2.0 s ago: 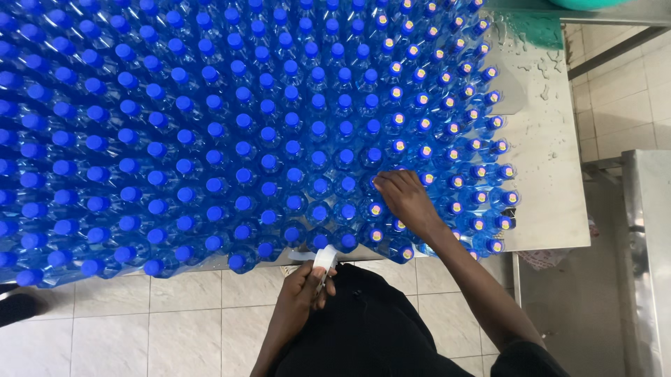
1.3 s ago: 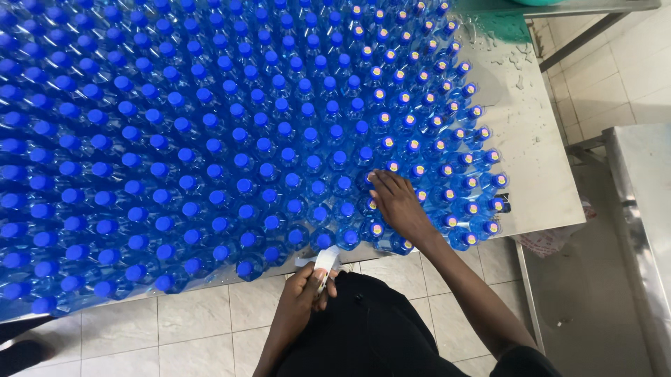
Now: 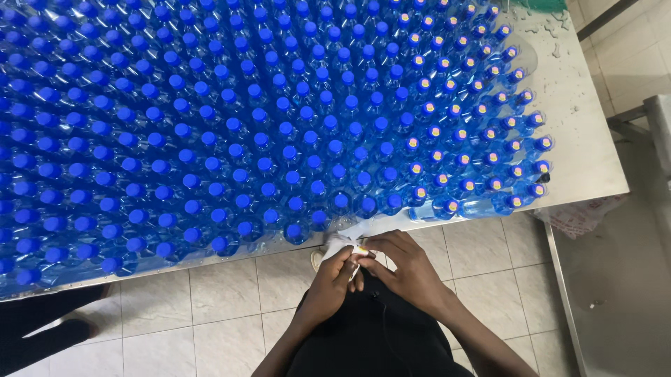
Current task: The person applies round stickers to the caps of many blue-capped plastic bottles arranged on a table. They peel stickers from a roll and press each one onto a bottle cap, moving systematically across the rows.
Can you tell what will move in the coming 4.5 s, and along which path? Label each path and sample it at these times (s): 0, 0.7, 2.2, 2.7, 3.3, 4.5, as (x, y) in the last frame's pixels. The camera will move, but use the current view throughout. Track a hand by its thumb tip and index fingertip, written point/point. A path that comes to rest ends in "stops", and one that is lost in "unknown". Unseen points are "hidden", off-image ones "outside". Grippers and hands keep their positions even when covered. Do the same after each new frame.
white strip of round stickers: (351, 249) (368, 248) (369, 207) (364, 209) (352, 222) (374, 226)
round yellow sticker: (363, 250) (379, 236) (405, 117) (407, 113) stops
left hand: (357, 256)/(370, 265) (366, 254)/(381, 265) (367, 207)/(383, 213) (361, 211)/(377, 218) (352, 224)/(364, 229) (372, 233)/(386, 242)
right hand: (360, 263)/(362, 246) (378, 240)/(376, 243) (409, 139)/(402, 128) (409, 143)/(403, 122) (374, 234)/(369, 222) (399, 205)/(393, 200)

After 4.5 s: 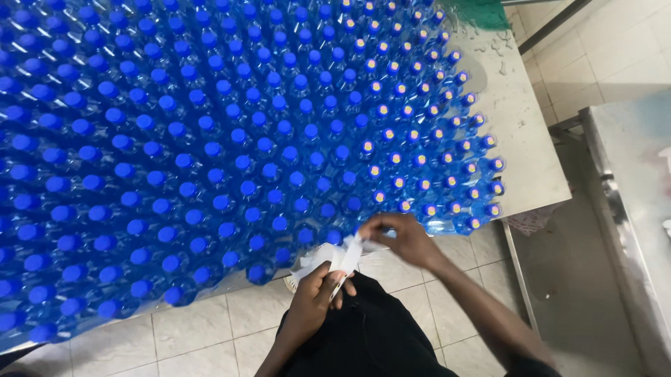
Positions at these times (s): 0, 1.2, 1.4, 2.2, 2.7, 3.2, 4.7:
white strip of round stickers: (342, 262) (339, 245) (338, 248) (319, 249) (322, 258) (335, 245) (329, 250)
round yellow sticker: (361, 234) (364, 126) (364, 125) (359, 109) stops
round yellow sticker: hidden hidden hidden hidden (330, 271) (351, 241) (356, 103)
left hand: (340, 271)/(354, 276) (338, 249)/(352, 256) (337, 253)/(351, 259) (322, 251)/(330, 254) (326, 264)/(336, 274) (342, 252)/(349, 261) (327, 252)/(334, 253)
right hand: (365, 237)/(359, 232) (366, 141)/(361, 127) (370, 145)/(363, 126) (329, 263)/(327, 246) (332, 280)/(333, 261) (352, 241)/(349, 244) (358, 128)/(353, 105)

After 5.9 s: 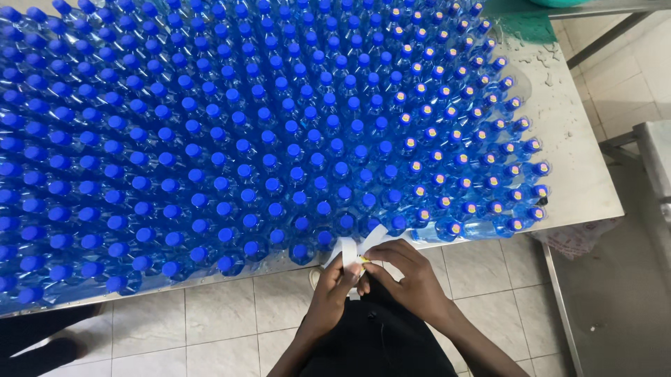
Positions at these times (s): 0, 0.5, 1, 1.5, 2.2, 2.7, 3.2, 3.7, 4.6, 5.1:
white strip of round stickers: (351, 252) (360, 246) (367, 229) (366, 228) (369, 223) (358, 233) (341, 236) (356, 252) (369, 228) (372, 214)
round yellow sticker: (363, 260) (374, 257) (415, 125) (395, 78) stops
round yellow sticker: hidden hidden hidden hidden hidden hidden hidden (372, 254) (384, 227) (393, 200)
left hand: (358, 264)/(368, 264) (368, 257)/(375, 262) (368, 232)/(377, 243) (365, 228)/(375, 237) (369, 223)/(379, 233) (358, 236)/(364, 239) (345, 241)/(350, 246) (364, 259)/(370, 258) (379, 233)/(386, 241) (383, 218)/(388, 229)
right hand: (367, 268)/(366, 257) (378, 258)/(374, 255) (417, 127)/(413, 127) (394, 81)/(392, 79) (395, 93)/(390, 78) (395, 92)/(391, 77) (393, 193)/(387, 190) (374, 263)/(373, 250) (391, 237)/(384, 226) (395, 202)/(389, 210)

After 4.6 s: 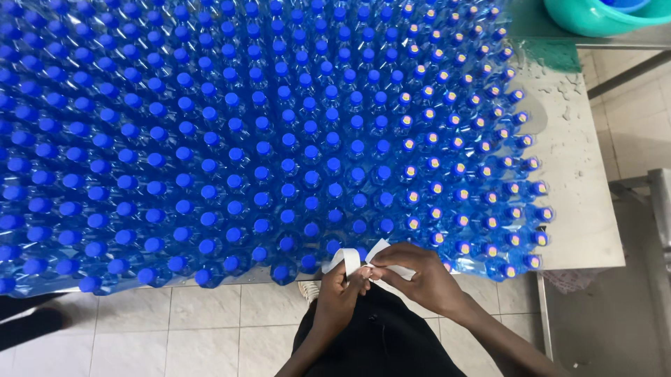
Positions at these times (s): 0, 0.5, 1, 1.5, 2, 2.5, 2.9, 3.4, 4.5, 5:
white strip of round stickers: (354, 262) (360, 247) (358, 245) (353, 246) (351, 245) (348, 244) (340, 251) (322, 261) (311, 257) (311, 247)
round yellow sticker: (369, 267) (382, 239) (404, 157) (396, 68) stops
left hand: (365, 267)/(371, 275) (371, 251)/(375, 262) (366, 245)/(375, 255) (359, 248)/(366, 251) (355, 245)/(362, 250) (351, 243)/(359, 251) (344, 252)/(352, 259) (323, 267)/(335, 277) (322, 261)/(327, 267) (324, 255)/(329, 253)
right hand: (376, 276)/(370, 264) (384, 240)/(377, 246) (409, 159)/(400, 163) (393, 74)/(395, 73) (399, 83)/(393, 74) (394, 88)/(389, 79) (394, 94)/(391, 73) (395, 88)/(395, 72) (339, 259)/(328, 245) (334, 252)/(340, 248)

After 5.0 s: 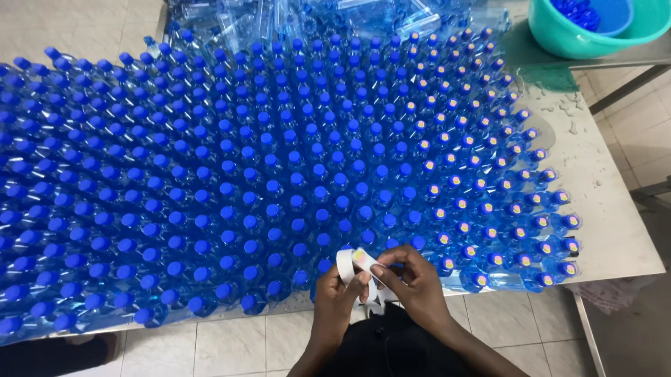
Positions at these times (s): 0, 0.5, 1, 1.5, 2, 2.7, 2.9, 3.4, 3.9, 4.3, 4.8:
white strip of round stickers: (353, 265) (357, 261) (371, 254) (387, 247) (376, 268) (372, 272) (371, 272) (369, 272) (370, 264) (352, 289) (340, 308)
round yellow sticker: (360, 256) (369, 254) (391, 257) (413, 245) (430, 74) (398, 76) (398, 79) (398, 75) hidden hidden hidden
left hand: (368, 271)/(371, 270) (369, 265)/(374, 266) (387, 262)/(389, 258) (406, 252)/(408, 251) (392, 268)/(392, 269) (383, 270)/(385, 273) (383, 271)/(385, 273) (379, 271)/(379, 273) (378, 264)/(382, 270) (335, 271)/(348, 270) (316, 288)/(324, 286)
right hand: (376, 269)/(380, 265) (383, 274)/(374, 261) (399, 262)/(390, 252) (415, 241)/(409, 244) (433, 68)/(432, 73) (396, 77)/(396, 77) (396, 79)/(395, 79) (404, 86)/(394, 74) (388, 266)/(377, 239) (420, 285)/(406, 287) (425, 307)/(414, 294)

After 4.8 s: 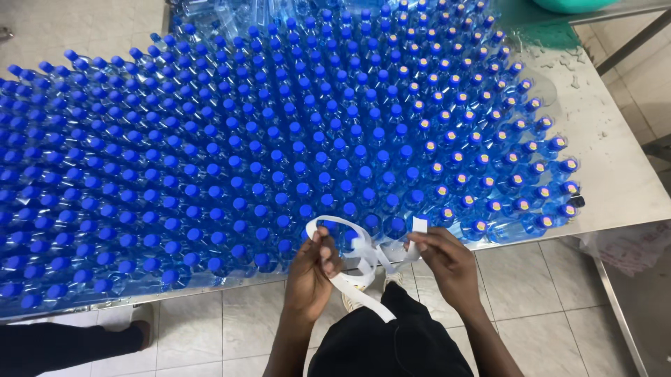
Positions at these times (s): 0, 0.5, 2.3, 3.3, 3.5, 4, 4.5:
white strip of round stickers: (341, 251) (336, 251) (320, 315) (381, 251) (380, 252) (358, 283) (349, 317)
torn white backing paper: hidden hidden (494, 234) hidden hidden (388, 274) (345, 262)
left hand: (317, 235)/(325, 233) (311, 230)/(314, 224) (329, 282)/(347, 293) (397, 242)/(415, 245) (394, 237)/(414, 238) (364, 241)/(395, 259) (381, 318)/(385, 340)
right hand: (419, 245)/(409, 235) (388, 268)/(396, 265) (532, 269)/(493, 269) (370, 317)/(388, 318) (371, 314)/(388, 327) (427, 284)/(402, 302) (381, 290)/(358, 271)

